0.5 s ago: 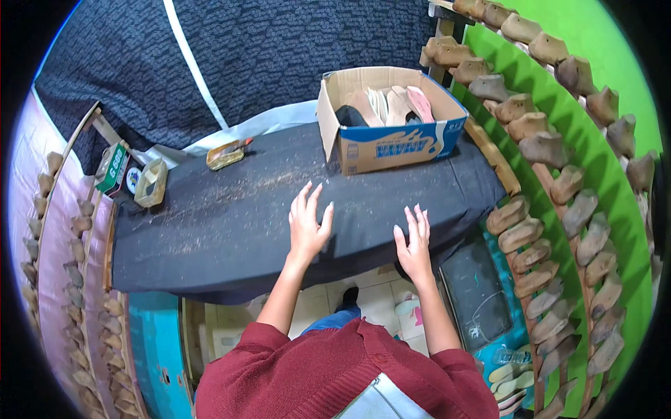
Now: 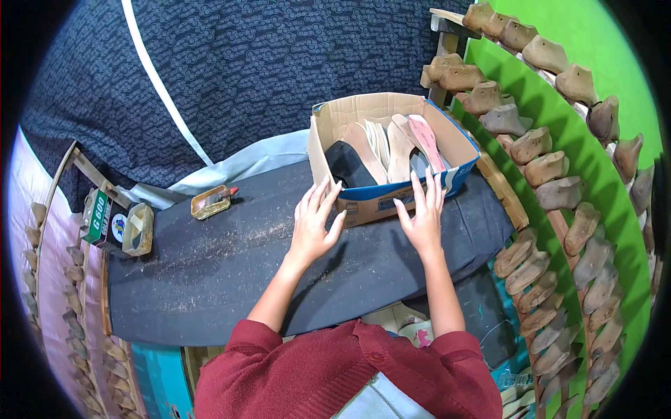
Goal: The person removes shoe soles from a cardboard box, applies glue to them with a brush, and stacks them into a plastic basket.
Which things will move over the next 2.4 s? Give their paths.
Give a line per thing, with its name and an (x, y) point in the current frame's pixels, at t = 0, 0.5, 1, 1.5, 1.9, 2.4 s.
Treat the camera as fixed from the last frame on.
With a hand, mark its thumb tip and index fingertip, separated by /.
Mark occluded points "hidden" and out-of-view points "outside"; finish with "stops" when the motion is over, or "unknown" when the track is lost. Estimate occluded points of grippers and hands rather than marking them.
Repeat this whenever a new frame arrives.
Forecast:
blue and brown cardboard box: (390, 159) (396, 154) (404, 151) (408, 146) (409, 144) (411, 149)
tan shoe sole with grey underside: (399, 153) (399, 153) (399, 153) (399, 153) (402, 152) (410, 137)
left hand: (340, 215)/(339, 186) (341, 193)/(342, 174) (377, 121)/(380, 116) (382, 119)/(382, 118) (378, 123)/(378, 123) (378, 103)/(379, 101)
right hand: (400, 201)/(416, 174) (400, 203)/(409, 184) (408, 217)/(413, 200) (408, 226)/(411, 210) (408, 218)/(410, 202) (404, 208)/(406, 192)

